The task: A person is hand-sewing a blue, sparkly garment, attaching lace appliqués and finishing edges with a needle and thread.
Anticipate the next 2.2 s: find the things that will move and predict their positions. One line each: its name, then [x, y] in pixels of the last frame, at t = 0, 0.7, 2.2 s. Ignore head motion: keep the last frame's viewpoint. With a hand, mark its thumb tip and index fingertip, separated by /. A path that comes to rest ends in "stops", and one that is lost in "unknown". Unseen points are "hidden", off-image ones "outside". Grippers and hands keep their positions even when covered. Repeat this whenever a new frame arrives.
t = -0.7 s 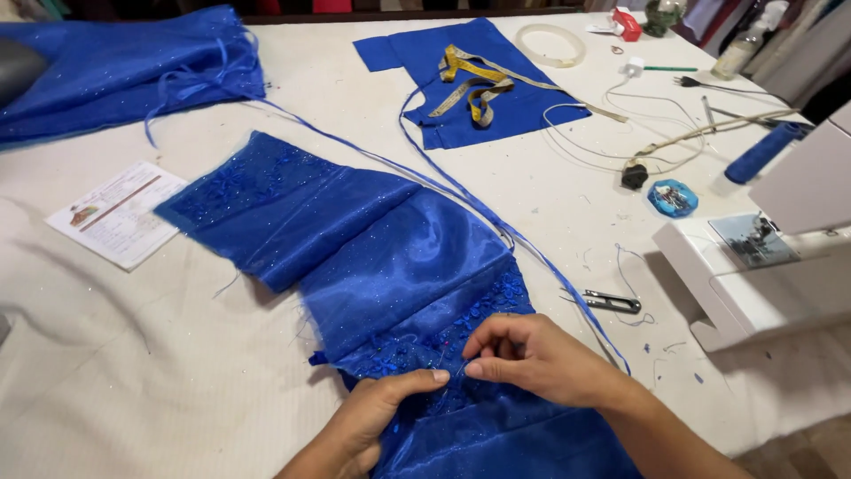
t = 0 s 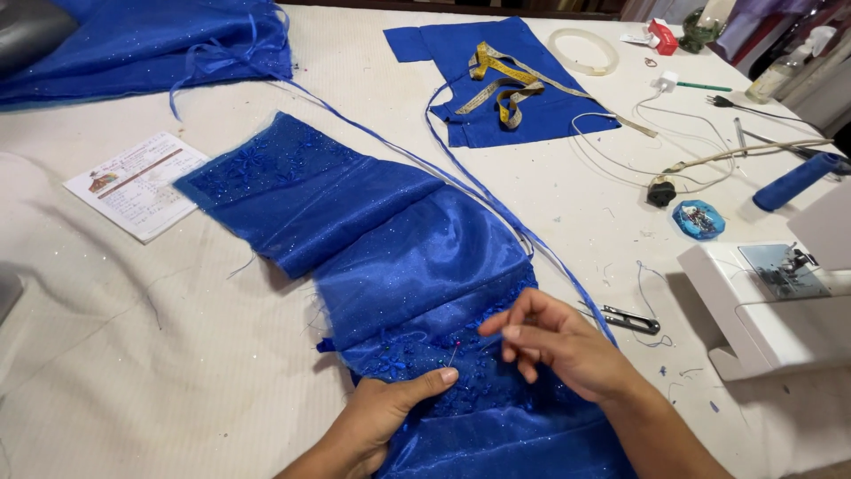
sewing needle with thread: [505, 327] [645, 239] [479, 382]
left hand: [456, 372]/[448, 351] [456, 374]/[445, 347] [465, 392]/[451, 349]
right hand: [506, 334]/[514, 331] [638, 250]/[637, 242] [499, 381]/[487, 370]

